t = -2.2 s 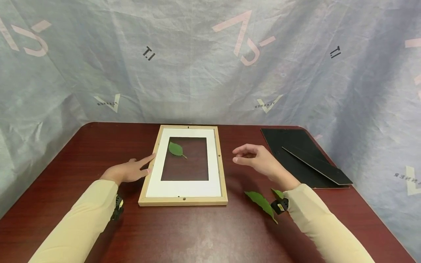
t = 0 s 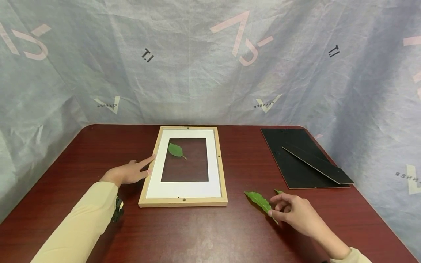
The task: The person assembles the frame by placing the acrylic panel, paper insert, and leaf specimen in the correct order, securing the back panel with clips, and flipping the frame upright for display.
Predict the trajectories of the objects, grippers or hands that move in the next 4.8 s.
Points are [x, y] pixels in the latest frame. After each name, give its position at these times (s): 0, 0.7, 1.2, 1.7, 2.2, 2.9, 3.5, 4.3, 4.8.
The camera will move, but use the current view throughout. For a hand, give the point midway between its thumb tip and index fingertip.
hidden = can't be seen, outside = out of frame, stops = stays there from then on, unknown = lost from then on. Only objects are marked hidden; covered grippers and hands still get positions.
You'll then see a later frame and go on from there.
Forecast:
light green leaf: [260, 202] [258, 203] [251, 200] [253, 199] [252, 194] [239, 170] [225, 154] [207, 141] [199, 141]
right hand: [271, 209] [272, 217] [271, 218] [270, 219] [270, 213] [257, 187] [243, 171] [223, 157] [214, 154]

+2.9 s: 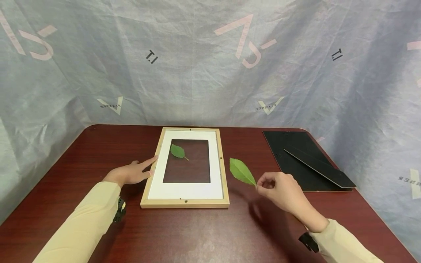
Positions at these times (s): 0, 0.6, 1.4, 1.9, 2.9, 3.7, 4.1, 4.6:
light green leaf: [241, 172] [228, 156] [210, 143] [202, 142] [192, 147] stops
right hand: [259, 189] [245, 172] [226, 159] [217, 155] [207, 156] stops

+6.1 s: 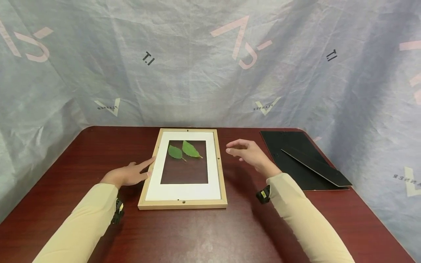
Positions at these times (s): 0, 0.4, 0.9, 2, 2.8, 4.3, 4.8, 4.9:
long light green leaf: [290, 205] [290, 205] [290, 205] [290, 205] [290, 205] [285, 200] [284, 197] [283, 196]
right hand: [229, 149] [243, 150] [259, 156] [291, 180] [302, 203] [298, 217] [296, 215] [296, 213]

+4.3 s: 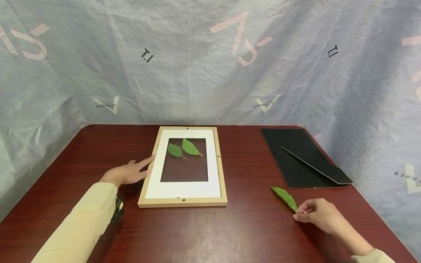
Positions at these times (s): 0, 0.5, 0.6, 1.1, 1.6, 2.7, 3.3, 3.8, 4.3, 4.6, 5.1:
long light green leaf: [285, 198] [284, 195] [283, 194] [276, 183] [263, 171] [229, 157] [207, 155] [193, 159] [190, 163] stops
right hand: [298, 215] [296, 212] [296, 211] [290, 201] [276, 189] [241, 171] [222, 169] [207, 172] [203, 176] [205, 178] [205, 171]

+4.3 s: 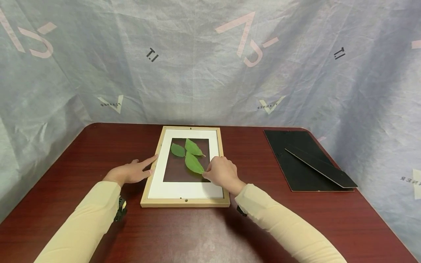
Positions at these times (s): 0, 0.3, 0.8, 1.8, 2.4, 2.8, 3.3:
right hand: [206, 177] [208, 179] [208, 172] [236, 159] [258, 157] [272, 156] [302, 154]

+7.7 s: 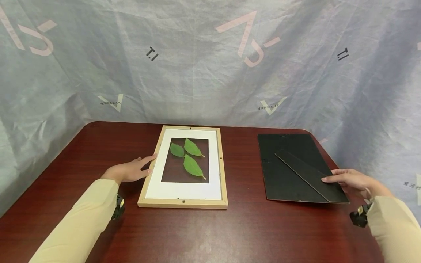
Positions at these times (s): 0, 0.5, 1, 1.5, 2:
black back panel with stand: [297, 166] [297, 164] [296, 159] [276, 148] [251, 146]
right hand: [328, 177] [333, 171] [332, 167] [313, 156] [282, 154]

